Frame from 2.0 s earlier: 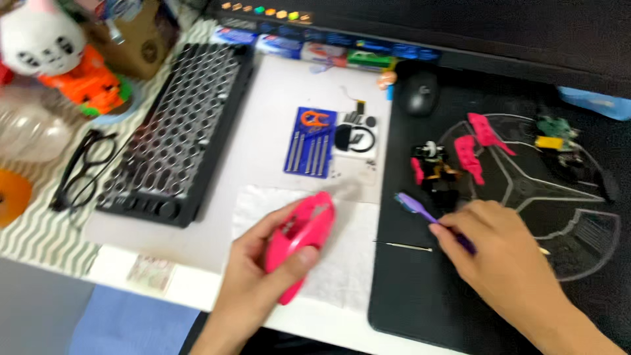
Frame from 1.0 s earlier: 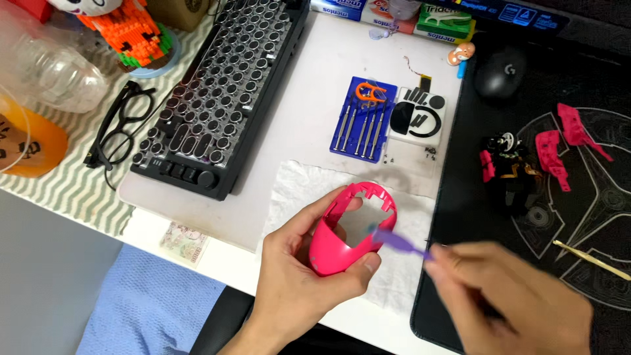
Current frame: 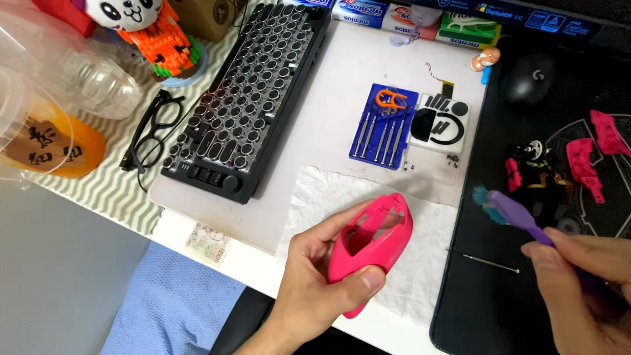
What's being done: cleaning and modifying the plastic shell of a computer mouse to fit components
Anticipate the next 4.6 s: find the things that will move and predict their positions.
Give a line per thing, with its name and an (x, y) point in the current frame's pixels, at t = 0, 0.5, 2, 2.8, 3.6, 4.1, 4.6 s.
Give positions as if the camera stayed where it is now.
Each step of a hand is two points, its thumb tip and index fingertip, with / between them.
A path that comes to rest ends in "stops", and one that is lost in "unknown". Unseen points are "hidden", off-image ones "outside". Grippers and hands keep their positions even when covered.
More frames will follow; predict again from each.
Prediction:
pink mouse shell: (370, 250) (376, 255) (373, 256) (390, 259) (380, 258) (390, 273) (384, 283)
purple toothbrush: (547, 242) (505, 261) (446, 271) (506, 241) (545, 271) (594, 309) (594, 309)
small silver screwdriver: (490, 263) (490, 263) (490, 263) (490, 263) (441, 228) (481, 250) (469, 283)
left hand: (383, 272)/(380, 203) (383, 273)/(392, 214) (392, 273)/(387, 208) (409, 302)/(403, 221) (421, 290)/(377, 182) (424, 294)/(397, 231) (418, 304)/(396, 248)
right hand: (540, 245)/(543, 234) (502, 267)/(508, 252) (471, 299)/(448, 272) (501, 237)/(501, 230) (455, 245)/(429, 224) (476, 258)/(453, 216) (440, 277)/(430, 277)

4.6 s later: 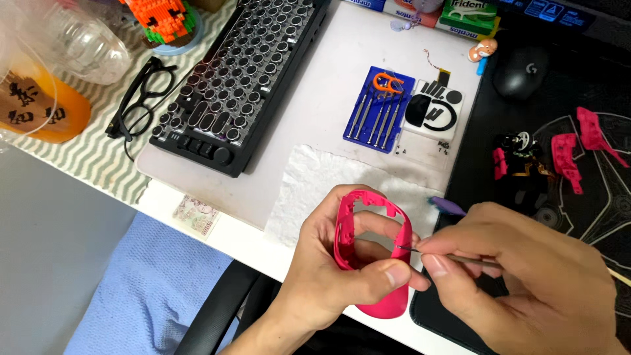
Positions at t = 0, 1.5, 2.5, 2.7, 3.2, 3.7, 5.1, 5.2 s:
pink mouse shell: (375, 252) (362, 238) (368, 253) (368, 255) (371, 260) (372, 262) (367, 258) (367, 256)
small silver screwdriver: (456, 257) (429, 221) (431, 229) hidden hidden hidden hidden hidden
left hand: (407, 271)/(388, 221) (405, 253)/(374, 202) (409, 263)/(387, 203) (412, 269)/(389, 208) (409, 264)/(390, 217) (408, 265)/(392, 224) (398, 258)/(390, 217) (399, 258)/(390, 217)
right hand: (429, 249)/(420, 248) (412, 227)/(412, 227) (408, 234)/(413, 235) (404, 239)/(410, 243) (406, 239)/(411, 240) (406, 238)/(414, 240) (403, 228)/(411, 237) (400, 232)/(408, 240)

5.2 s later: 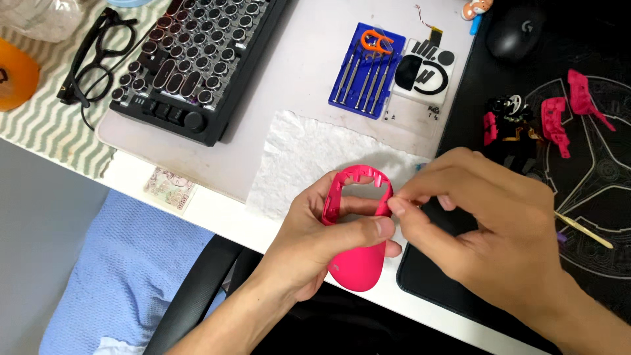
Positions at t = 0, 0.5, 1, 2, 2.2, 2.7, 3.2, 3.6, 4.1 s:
small silver screwdriver: hidden hidden hidden (422, 192) (425, 187) (432, 197) (430, 222) (436, 221) (434, 220)
left hand: (390, 227)/(381, 186) (389, 228)/(382, 184) (388, 231)/(382, 183) (389, 231)/(381, 187) (386, 232)/(377, 185) (387, 232)/(373, 190) (397, 241)/(374, 187) (397, 236)/(374, 190) (395, 233)/(374, 187)
right hand: (393, 199)/(402, 208) (396, 193)/(405, 201) (395, 198)/(405, 206) (402, 193)/(407, 202) (404, 192)/(403, 196) (417, 197)/(417, 199) (401, 218)/(397, 220) (404, 217)/(398, 215) (406, 213)/(406, 211)

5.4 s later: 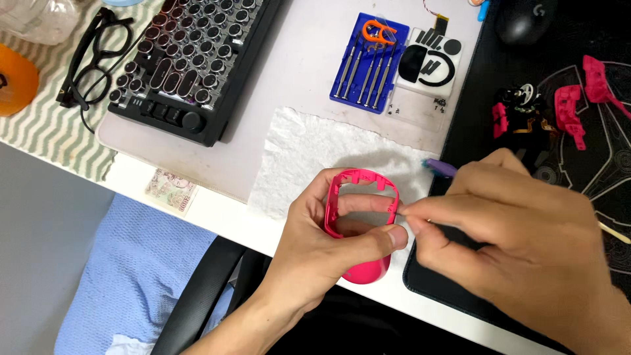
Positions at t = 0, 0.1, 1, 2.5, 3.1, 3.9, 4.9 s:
small silver screwdriver: (434, 222) (427, 223) (429, 218) (488, 223) (464, 165) (427, 180) (433, 170)
right hand: (412, 208)/(415, 214) (404, 219)/(413, 217) (404, 212)/(412, 218) (426, 217)/(416, 201) (443, 166)/(436, 210) (428, 167)/(425, 106) (428, 171)/(423, 162)

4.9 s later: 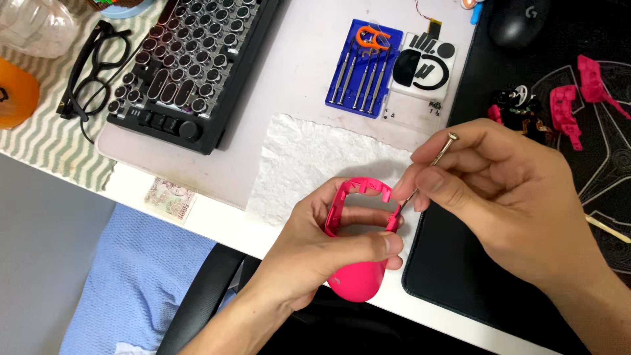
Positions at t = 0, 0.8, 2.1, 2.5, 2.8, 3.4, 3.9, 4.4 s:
small silver screwdriver: (426, 175) (416, 182) (417, 185) (421, 182) (422, 183) (417, 187) (420, 184) (421, 180)
right hand: (421, 176)/(416, 167) (412, 184)/(408, 179) (413, 184)/(413, 179) (415, 184)/(415, 181) (418, 183)/(416, 180) (414, 189)/(410, 185) stops

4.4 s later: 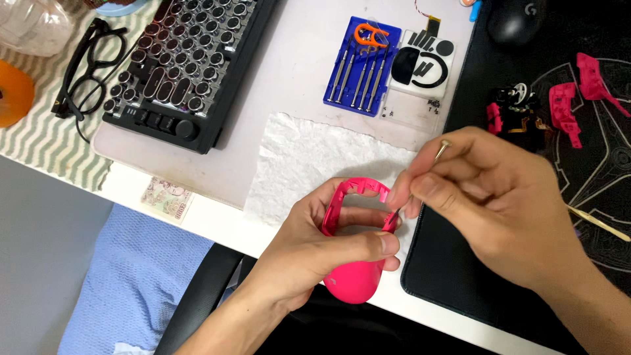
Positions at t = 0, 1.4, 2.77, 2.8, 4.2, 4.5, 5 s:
pink mouse shell: (356, 240) (355, 239) (344, 248) (344, 248) (385, 274) (369, 243) (366, 229)
small silver screwdriver: (421, 178) (427, 172) (427, 203) (428, 203) (437, 190) (450, 135) (541, 74)
left hand: (392, 248)/(385, 200) (393, 247)/(385, 200) (351, 170)/(386, 205) (353, 172)/(389, 204) (396, 227)/(410, 236) (342, 180)/(355, 201) (345, 167)/(368, 189)
right hand: (414, 183)/(410, 179) (420, 178)/(417, 173) (370, 235)/(372, 226) (372, 232)/(376, 231) (447, 170)/(422, 214) (455, 137)/(432, 132) (447, 95)/(439, 89)

